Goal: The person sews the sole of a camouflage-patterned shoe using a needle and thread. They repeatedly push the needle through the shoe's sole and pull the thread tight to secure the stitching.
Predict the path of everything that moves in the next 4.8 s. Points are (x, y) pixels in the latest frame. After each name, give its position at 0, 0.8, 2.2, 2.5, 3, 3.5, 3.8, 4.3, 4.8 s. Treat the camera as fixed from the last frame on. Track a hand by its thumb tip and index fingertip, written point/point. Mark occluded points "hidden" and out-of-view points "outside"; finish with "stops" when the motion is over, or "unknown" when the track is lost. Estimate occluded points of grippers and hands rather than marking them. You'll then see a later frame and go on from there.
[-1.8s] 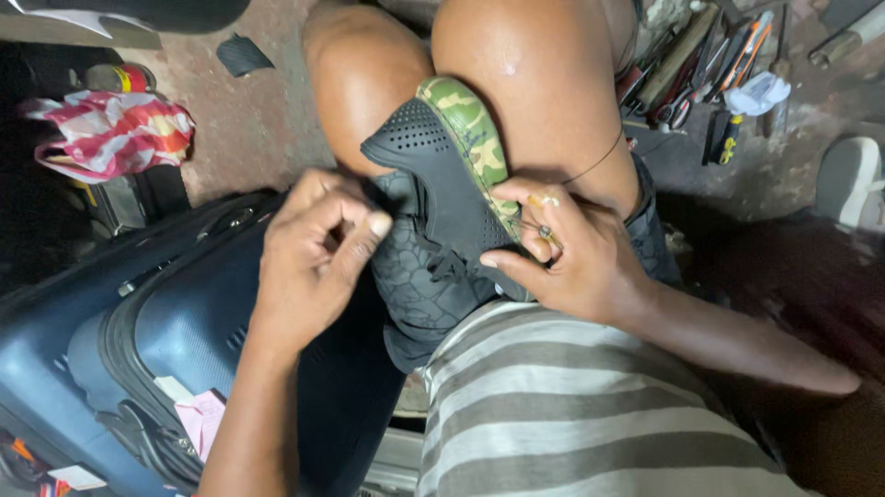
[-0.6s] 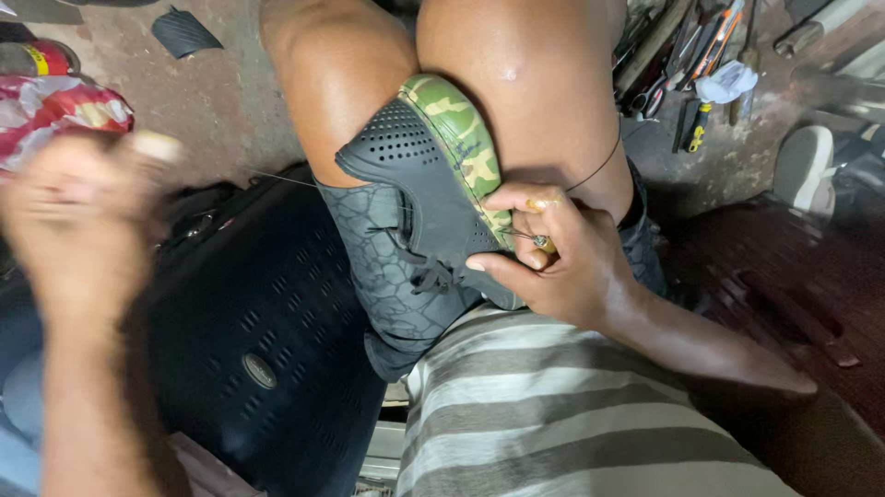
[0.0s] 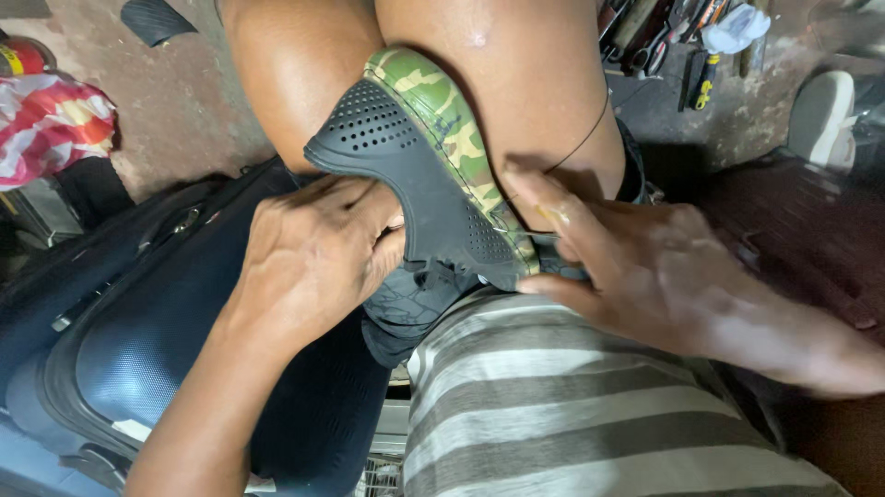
sewing awl with yellowish handle: (559, 240) (582, 221) (649, 162) (583, 221) (517, 217) (514, 215) (517, 216) (516, 213) hidden
thin black thread: (578, 146) (531, 224) (538, 178) (524, 182) (530, 179) (525, 176) (528, 176) (529, 175) (527, 150)
left hand: (411, 230)/(396, 205) (389, 236)/(379, 224) (377, 238)/(376, 217) (443, 232)/(417, 234) (445, 228)/(440, 223) (449, 226)/(448, 214) (449, 228)/(441, 221) (453, 224)/(446, 220) (406, 209)/(403, 211)
right hand: (528, 290)/(523, 179) (551, 228)/(566, 232) (647, 131)/(605, 154) (581, 202)/(571, 196) (542, 225)/(515, 204) (549, 238)/(514, 210) (558, 231)/(522, 209) (562, 248)/(530, 211) (513, 216)/(518, 202)

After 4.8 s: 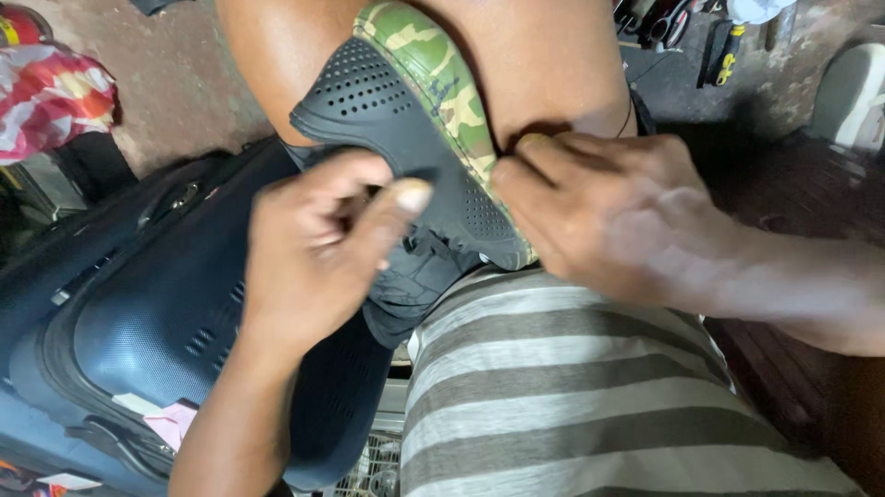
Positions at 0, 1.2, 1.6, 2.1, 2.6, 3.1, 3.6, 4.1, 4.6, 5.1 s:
dark gray shoe with camouflage sole: (422, 131) (443, 150) (450, 153) (436, 155) (432, 146) (422, 154) (411, 159) (412, 136) (420, 140) (422, 140)
sewing awl with yellowish handle: hidden (559, 189) (562, 192) (524, 200) (516, 189) (536, 185) (553, 190) (573, 196) (595, 203) (559, 211)
thin black thread: (532, 127) (526, 161) (525, 168) (532, 160) (526, 149) (517, 184) (541, 163) (539, 168) (536, 211) (558, 134)
left hand: (403, 191)/(401, 193) (359, 234)/(344, 226) (294, 191)/(326, 213) (408, 193)/(401, 212) (402, 193)/(398, 201) (410, 201)/(401, 202) (408, 224)/(382, 210) (500, 222)/(500, 204) (501, 239)/(511, 155) (522, 254)/(477, 131)
right hand: (518, 197)/(523, 183) (533, 198)/(539, 183) (534, 203)/(534, 186) (522, 214)/(538, 194) (535, 205)/(542, 185) (512, 212)/(589, 174) (583, 190)/(652, 173) (532, 265)/(537, 190) (557, 240)/(563, 223) (781, 37)/outside

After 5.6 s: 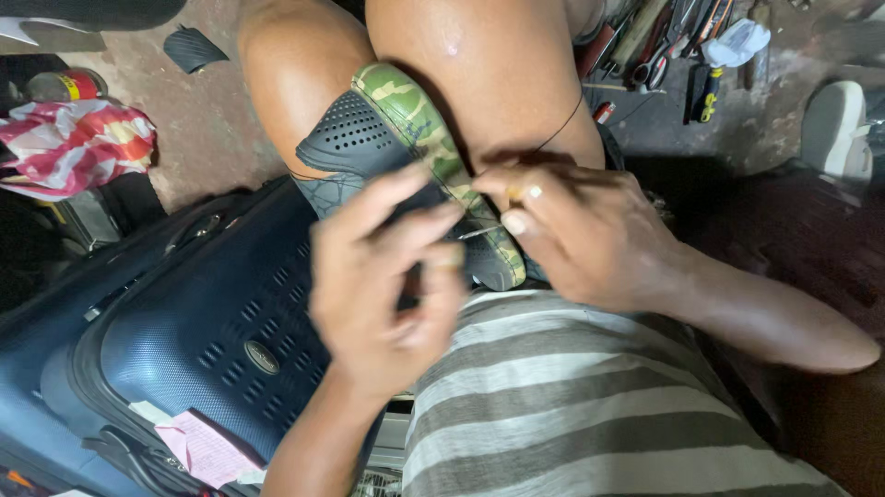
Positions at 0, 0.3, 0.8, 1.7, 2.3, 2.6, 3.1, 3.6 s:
dark gray shoe with camouflage sole: (401, 159) (410, 168) (411, 171) (398, 154) (407, 169) (410, 168) (417, 166) (432, 168)
sewing awl with yellowish handle: (501, 226) (521, 219) (516, 211) (490, 200) (527, 209) (498, 199) (579, 174) (517, 173)
thin black thread: (556, 134) (551, 136) (548, 136) (543, 125) (538, 135) (565, 135) (507, 189) (301, 137)
left hand: (429, 234)/(421, 196) (364, 221)/(345, 186) (323, 211)/(324, 221) (320, 194)/(305, 183) (386, 220)/(376, 194) (383, 203)/(372, 205) (387, 221)/(382, 196) (405, 213)/(390, 219)
right hand: (521, 211)/(498, 174) (478, 263)/(477, 178) (455, 250)/(469, 174) (448, 244)/(449, 162) (515, 268)/(507, 146) (484, 247)/(497, 180) (539, 189)/(550, 209) (499, 193)/(514, 214)

